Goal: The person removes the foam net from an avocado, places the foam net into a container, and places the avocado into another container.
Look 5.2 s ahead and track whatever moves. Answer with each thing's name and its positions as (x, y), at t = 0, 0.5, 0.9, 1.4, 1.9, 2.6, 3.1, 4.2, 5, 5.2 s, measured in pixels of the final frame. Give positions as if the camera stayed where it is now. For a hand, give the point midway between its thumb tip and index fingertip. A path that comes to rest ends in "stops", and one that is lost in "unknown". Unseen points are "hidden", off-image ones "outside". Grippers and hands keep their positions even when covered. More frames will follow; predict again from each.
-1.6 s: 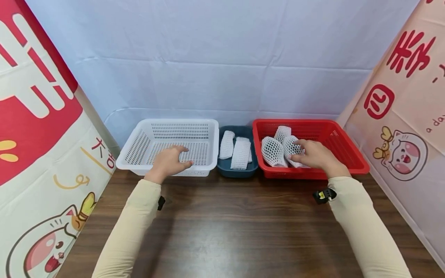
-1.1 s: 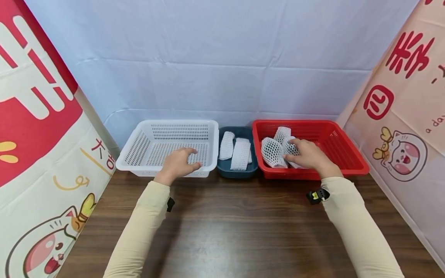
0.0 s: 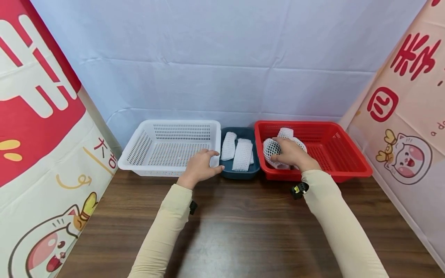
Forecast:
dark green avocado: (273, 151) (273, 152) (274, 152) (274, 153) (275, 148) (277, 144) (277, 150) (265, 167) (254, 185) (252, 188)
white foam net sleeve: (273, 153) (273, 153) (273, 153) (273, 153) (274, 148) (277, 145) (277, 153) (266, 169) (256, 187) (254, 190)
left hand: (226, 161) (236, 163) (247, 166) (257, 170) (256, 167) (250, 162) (247, 169) (239, 182) (235, 190) (237, 190)
right hand: (277, 148) (275, 150) (275, 151) (275, 152) (277, 147) (280, 143) (281, 149) (274, 166) (264, 183) (262, 186)

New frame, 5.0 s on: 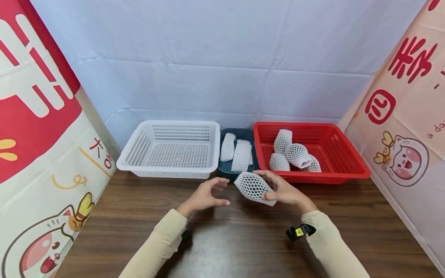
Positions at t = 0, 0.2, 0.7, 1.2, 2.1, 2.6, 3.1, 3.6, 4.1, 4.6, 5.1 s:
dark green avocado: (252, 186) (250, 189) (244, 197) (239, 199) (235, 203) (235, 203) (236, 204) (237, 205) (238, 206) stops
white foam net sleeve: (254, 188) (252, 191) (246, 198) (241, 200) (237, 203) stops
left hand: (234, 191) (235, 190) (238, 194) (235, 198) (232, 202) (232, 201) (232, 203) (231, 203) (232, 203) (232, 203) (228, 204)
right hand: (263, 184) (261, 186) (258, 194) (251, 197) (249, 199) (261, 198) (264, 206) (259, 206) (256, 208) (258, 207) (259, 204)

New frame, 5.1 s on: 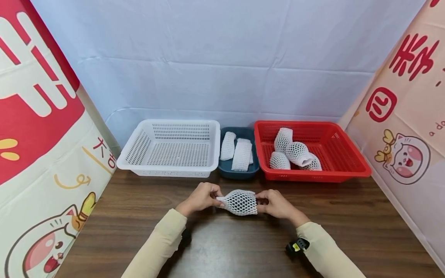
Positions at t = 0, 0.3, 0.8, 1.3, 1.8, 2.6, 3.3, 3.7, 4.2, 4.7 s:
left hand: (228, 203) (227, 204) (233, 202) (234, 202) (231, 199) (228, 200) (238, 200) (238, 200) (234, 197) (232, 199)

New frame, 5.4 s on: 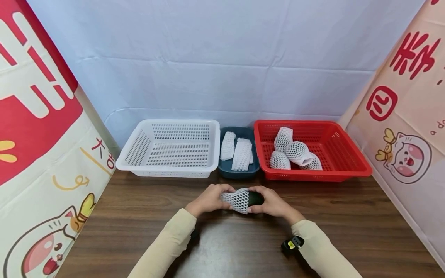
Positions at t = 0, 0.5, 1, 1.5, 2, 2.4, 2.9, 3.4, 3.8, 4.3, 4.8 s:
dark green avocado: (249, 200) (251, 199) (262, 197) (263, 196) (272, 194) (282, 193) (289, 192) (299, 192) (306, 193) (313, 192) (314, 192)
white foam net sleeve: (236, 200) (234, 199) (224, 196) (224, 196) (227, 189) (229, 180) (230, 166) (235, 158) (237, 150) (237, 148) (244, 154)
left hand: (239, 200) (233, 197) (224, 195) (223, 195) (229, 185) (228, 179) (232, 168) (237, 159) (239, 154) (243, 150) (245, 154)
right hand: (253, 199) (254, 197) (266, 195) (267, 194) (276, 193) (287, 192) (295, 191) (303, 190) (311, 190) (318, 190) (319, 190)

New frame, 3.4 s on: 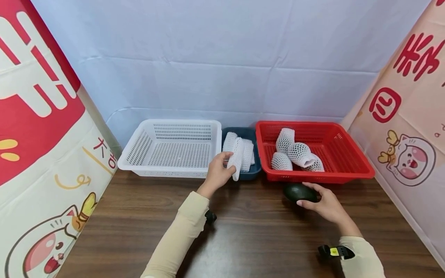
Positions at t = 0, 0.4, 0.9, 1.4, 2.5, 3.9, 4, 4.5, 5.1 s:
dark green avocado: (300, 194) (308, 194) (314, 193) (316, 194) (299, 192) (271, 190) (269, 190) (257, 191) (248, 195)
white foam net sleeve: (236, 158) (238, 151) (239, 149) (246, 155) stops
left hand: (238, 160) (241, 155) (245, 150) (247, 154) (249, 168) (247, 184) (248, 185) (248, 185) (246, 188)
right hand: (305, 191) (313, 192) (320, 192) (321, 192) (302, 190) (276, 189) (274, 189) (264, 189) (255, 193)

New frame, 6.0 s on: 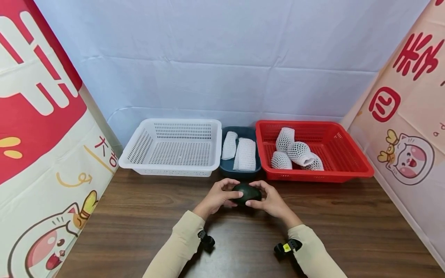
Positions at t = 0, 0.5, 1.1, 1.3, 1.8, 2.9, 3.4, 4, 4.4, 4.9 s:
dark green avocado: (246, 194) (235, 187) (227, 178) (223, 175) (211, 162) (193, 155) (194, 156) (179, 142) stops
left hand: (246, 188) (236, 183) (225, 175) (221, 172) (209, 162) (198, 153) (202, 153) (202, 153) (203, 154) (208, 163)
right hand: (253, 193) (253, 192) (250, 189) (250, 187) (245, 183) (231, 180) stops

